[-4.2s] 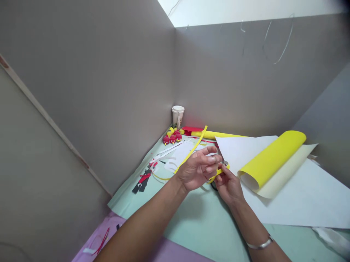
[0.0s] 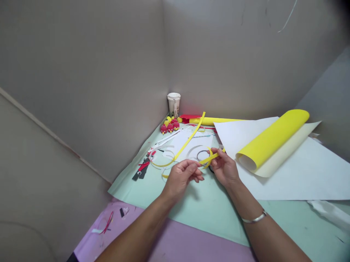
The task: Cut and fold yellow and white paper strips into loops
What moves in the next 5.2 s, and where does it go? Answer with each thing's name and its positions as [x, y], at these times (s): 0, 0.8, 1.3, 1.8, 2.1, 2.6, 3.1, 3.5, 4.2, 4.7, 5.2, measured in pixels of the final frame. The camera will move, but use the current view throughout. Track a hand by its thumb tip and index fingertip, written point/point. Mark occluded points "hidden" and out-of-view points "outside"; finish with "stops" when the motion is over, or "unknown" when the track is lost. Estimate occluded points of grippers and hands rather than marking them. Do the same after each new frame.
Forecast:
yellow paper strip with white back: [201, 163] [197, 174] [197, 176] [198, 182] [198, 180] [194, 172] [192, 177] [183, 184] [181, 185] [207, 172] [257, 173]
yellow paper strip with white back: hidden [185, 170] [196, 188] [196, 187] [194, 154] [186, 145] [174, 152] [173, 150] [171, 151] [151, 160] [157, 152]
left hand: [198, 164]/[199, 168] [187, 156]/[187, 160] [189, 158]/[190, 160] [198, 166]/[194, 163] [189, 158]/[186, 157] [175, 150]/[173, 151] [194, 161]/[195, 164] [196, 168]/[194, 170] [195, 165]/[192, 168] [185, 158]/[185, 156] [182, 162]/[180, 146]
right hand: [218, 149]/[213, 150] [223, 149]/[220, 151] [222, 149]/[220, 155] [214, 154]/[215, 161] [217, 151]/[215, 158] [215, 149]/[210, 152] [205, 152]/[199, 158] [206, 149]/[198, 160] [209, 148]/[206, 163] [228, 139]/[224, 142] [217, 180]/[206, 174]

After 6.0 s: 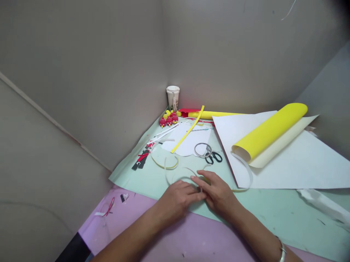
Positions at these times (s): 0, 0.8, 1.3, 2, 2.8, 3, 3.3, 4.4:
yellow paper strip with white back: [250, 180] [254, 182] [253, 182] [253, 183] [254, 182] [255, 183] [259, 183] [238, 185]
yellow paper strip with white back: [166, 172] [157, 164] [158, 168] [155, 168] [151, 169] [151, 166] [152, 165] [149, 168]
left hand: [193, 199]/[207, 197] [161, 168]/[171, 168] [153, 170]/[165, 162] [199, 173]/[200, 170] [200, 182]/[205, 180] [194, 176]/[199, 177] [193, 176]/[200, 177] [199, 193]/[199, 178]
right hand: [205, 188]/[193, 179] [207, 180]/[202, 174] [205, 182]/[201, 178] [204, 182]/[199, 177] [212, 175]/[212, 169] [212, 176]/[211, 167] [212, 177]/[208, 172] [208, 182]/[203, 179]

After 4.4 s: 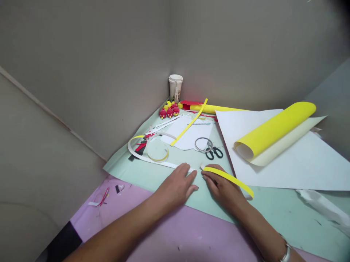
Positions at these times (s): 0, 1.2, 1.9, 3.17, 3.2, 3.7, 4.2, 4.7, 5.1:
yellow paper strip with white back: [236, 182] [232, 177] [229, 176] [236, 182] [237, 181] [268, 197] [268, 197] [268, 197] [273, 200]
right hand: [207, 177]/[201, 174] [205, 180]/[200, 178] [206, 180]/[200, 177] [215, 169]/[210, 162] [217, 166]/[214, 160] [274, 147]/[273, 143] [271, 146]/[269, 144] [281, 148]/[273, 148] [206, 175]/[200, 173]

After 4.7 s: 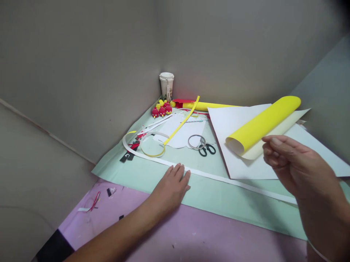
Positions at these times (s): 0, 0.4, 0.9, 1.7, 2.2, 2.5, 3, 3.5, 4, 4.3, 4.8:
left hand: [188, 185]/[189, 173] [188, 186]/[190, 173] [189, 187]/[189, 172] [192, 192]/[190, 173] stops
right hand: [267, 142]/[260, 142] [199, 173]/[193, 171] [196, 175]/[189, 171] [196, 174]/[189, 171] [197, 175]/[192, 173] [197, 175]/[192, 173] [197, 175]/[191, 173] [197, 175]/[192, 173] [197, 176]/[191, 172] stops

